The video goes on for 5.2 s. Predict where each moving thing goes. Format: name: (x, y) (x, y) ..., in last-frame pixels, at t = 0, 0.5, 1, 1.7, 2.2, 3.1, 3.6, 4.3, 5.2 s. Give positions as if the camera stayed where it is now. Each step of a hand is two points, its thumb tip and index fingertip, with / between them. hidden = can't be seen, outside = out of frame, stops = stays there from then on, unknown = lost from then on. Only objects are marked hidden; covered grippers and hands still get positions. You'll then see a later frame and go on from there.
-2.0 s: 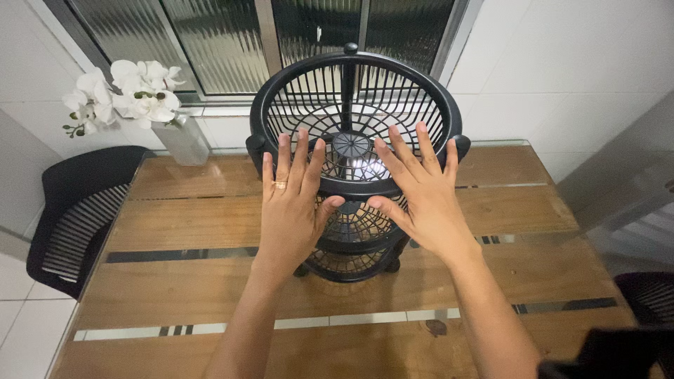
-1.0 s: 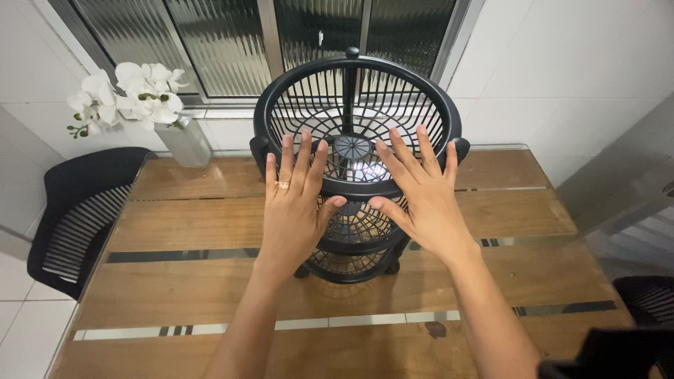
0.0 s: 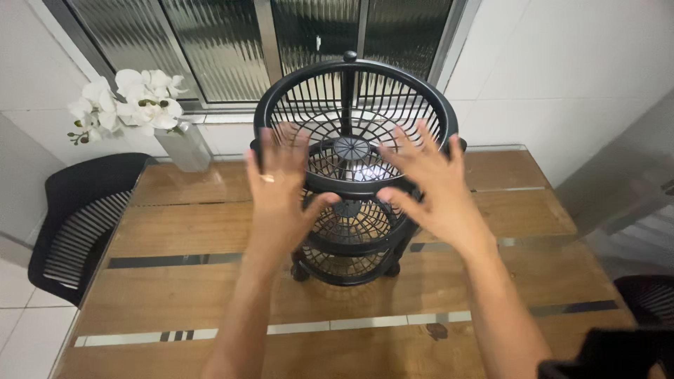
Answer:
black tiered basket rack: (349, 216) (349, 216) (345, 213) (331, 194) (336, 191) (342, 213) (338, 214) (316, 201) (306, 220)
round black plastic basket: (354, 133) (354, 133) (351, 128) (291, 84) (337, 94) (348, 130) (345, 132) (347, 122) (398, 206)
left hand: (337, 198)/(301, 134) (273, 193)/(247, 164) (283, 226)/(290, 219) (260, 227)/(271, 223) (246, 216)/(272, 209) (258, 229)/(276, 222) (269, 209)/(272, 198) (267, 235)/(263, 228) (269, 221)/(262, 210)
right hand: (379, 197)/(381, 148) (434, 189)/(459, 161) (400, 240)/(406, 224) (412, 221)/(415, 200) (398, 231)/(400, 211) (401, 244)/(402, 223) (397, 249)/(398, 238) (334, 181)/(328, 152) (418, 256)/(413, 254)

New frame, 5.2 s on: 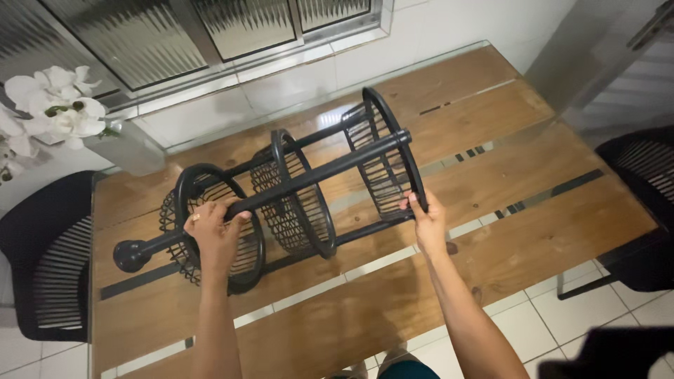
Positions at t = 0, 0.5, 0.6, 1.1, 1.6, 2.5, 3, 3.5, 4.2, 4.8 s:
black tiered basket rack: (290, 200) (298, 211) (300, 209) (317, 202) (310, 200) (306, 200) (306, 201) (305, 200) (304, 202) (309, 205)
round black plastic basket: (383, 156) (391, 174) (397, 171) (404, 172) (404, 173) (394, 171) (398, 169) stops
left hand: (251, 212)/(239, 203) (333, 199)/(319, 174) (368, 194)/(360, 172) (388, 175)/(368, 173) (386, 177)/(366, 176) (412, 175)/(387, 164) (409, 170)/(386, 167) (408, 169)/(384, 167) (408, 164)/(383, 164) (411, 171)/(389, 170)
right hand: (412, 195)/(406, 194) (418, 210)/(410, 210) (415, 211)/(410, 207) (417, 226)/(432, 174) (465, 195)/(494, 148) (413, 170)/(417, 167) (416, 168)/(413, 156) (416, 169)/(410, 153) (415, 169)/(414, 171) (423, 169)/(419, 174)

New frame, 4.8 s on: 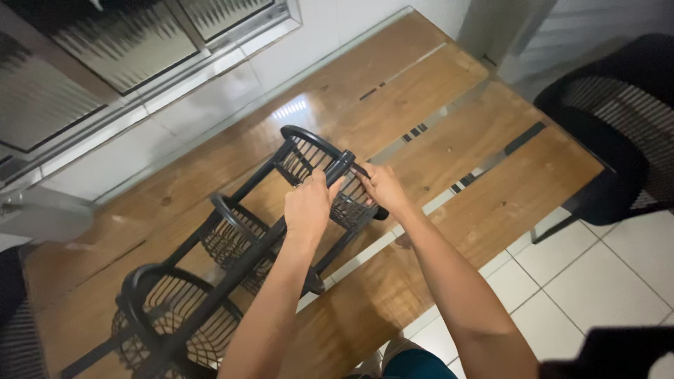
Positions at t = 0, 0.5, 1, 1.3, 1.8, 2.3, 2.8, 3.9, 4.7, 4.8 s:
black tiered basket rack: (242, 244) (239, 246) (245, 247) (235, 237) (232, 244) (232, 242) (231, 236) (222, 257) (228, 268) (227, 268)
round black plastic basket: (331, 179) (331, 182) (330, 181) (333, 190) (328, 187) (328, 180) (325, 175) (320, 202) (332, 203) (332, 203)
left hand: (341, 182)/(319, 185) (334, 178)/(311, 181) (343, 178)/(321, 176) (338, 181)/(317, 179) (330, 182)/(316, 180) (333, 198)/(318, 189) (330, 206)/(312, 204) (316, 242)/(301, 239) (318, 196)/(291, 202) (317, 198)/(291, 202)
right hand: (358, 172)/(356, 178) (354, 174)/(352, 178) (346, 173)/(349, 164) (344, 176)/(341, 165) (345, 177)/(337, 162) (351, 175)/(349, 165) (356, 177)/(357, 175) (356, 230)/(356, 206) (347, 211)/(343, 173) (347, 212)/(343, 174)

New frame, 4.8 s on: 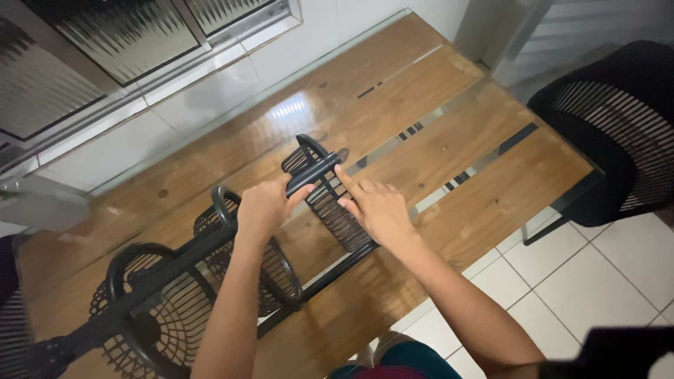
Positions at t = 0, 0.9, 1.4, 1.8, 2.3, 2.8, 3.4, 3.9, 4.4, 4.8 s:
black tiered basket rack: (223, 255) (225, 254) (228, 254) (234, 254) (232, 246) (211, 236) (215, 235) (215, 237) (222, 256) (207, 262)
round black plastic basket: (327, 195) (334, 199) (328, 196) (333, 192) (329, 183) (358, 166) (332, 180) (322, 186) (315, 190) (338, 187)
black plastic tube: (292, 186) (292, 192) (291, 198) (297, 197) (297, 204) (282, 211) (294, 217) (292, 219) (311, 265) (304, 272)
left hand: (313, 190)/(287, 193) (314, 196)/(286, 198) (331, 195)/(299, 198) (327, 190)/(303, 197) (327, 197)/(307, 202) (315, 206)/(293, 204) (326, 207)/(300, 210) (323, 211)/(298, 210) (337, 253)/(320, 245) (327, 260)/(312, 249)
right hand: (342, 203)/(338, 165) (364, 171)/(370, 164) (345, 185)/(353, 188) (349, 181)/(350, 183) (356, 186)/(353, 185) (392, 157)/(391, 157) (370, 186)/(371, 192) (348, 209)/(360, 210) (360, 249)/(354, 234) (386, 252)/(380, 235)

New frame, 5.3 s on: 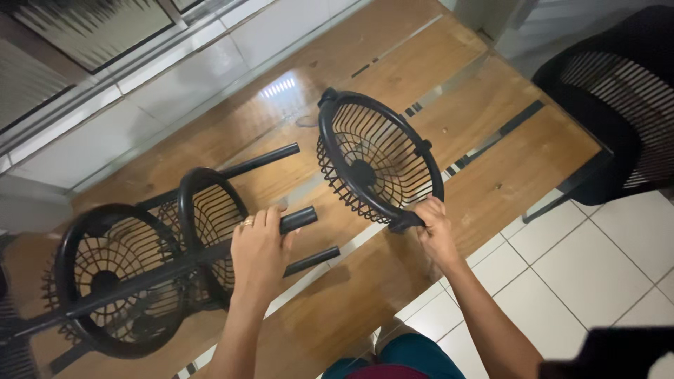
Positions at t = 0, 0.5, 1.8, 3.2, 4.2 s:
black tiered basket rack: (200, 242) (219, 238) (219, 238) (192, 258) (197, 249)
round black plastic basket: (376, 161) (389, 132) (379, 47) (361, 60) (361, 60)
black plastic tube: (263, 234) (247, 227) (247, 227) (272, 222) (290, 199)
left hand: (295, 232)/(282, 210) (347, 232)/(322, 204) (358, 96)/(341, 100) (169, 292)/(147, 268) (195, 276)/(179, 261)
right hand: (418, 223)/(405, 212) (441, 201)/(423, 188) (420, 86)/(411, 86) (299, 229)/(283, 210) (331, 230)/(304, 213)

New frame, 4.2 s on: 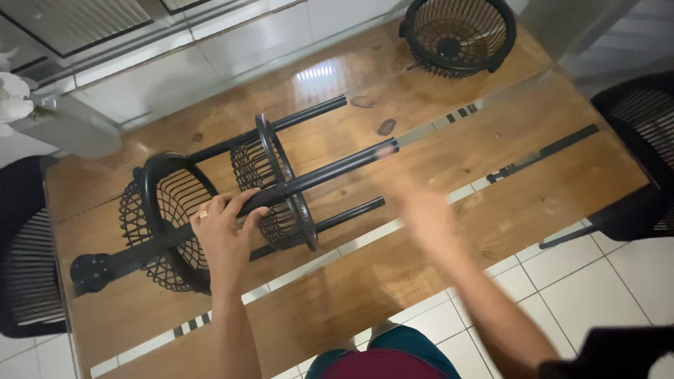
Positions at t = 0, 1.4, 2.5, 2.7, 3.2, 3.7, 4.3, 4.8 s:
black tiered basket rack: (258, 192) (249, 194) (247, 192) (245, 190) (240, 192) (234, 195) stops
black plastic tube: (342, 166) (352, 157) (352, 166) (353, 160) (362, 156) (377, 159) (384, 174) (427, 134)
left hand: (267, 208)/(254, 191) (301, 199)/(267, 190) (301, 201)/(268, 191) (301, 202)/(265, 190) (298, 198)/(260, 191) (298, 203)/(258, 188) (361, 198)/(353, 174) (434, 118)/(431, 104)
right hand: (397, 193)/(380, 168) (331, 175)/(338, 166) (336, 189)/(341, 180) (332, 182)/(334, 158) (343, 184)/(369, 175) (364, 177)/(369, 164) (394, 178)/(379, 167) (476, 115)/(468, 98)

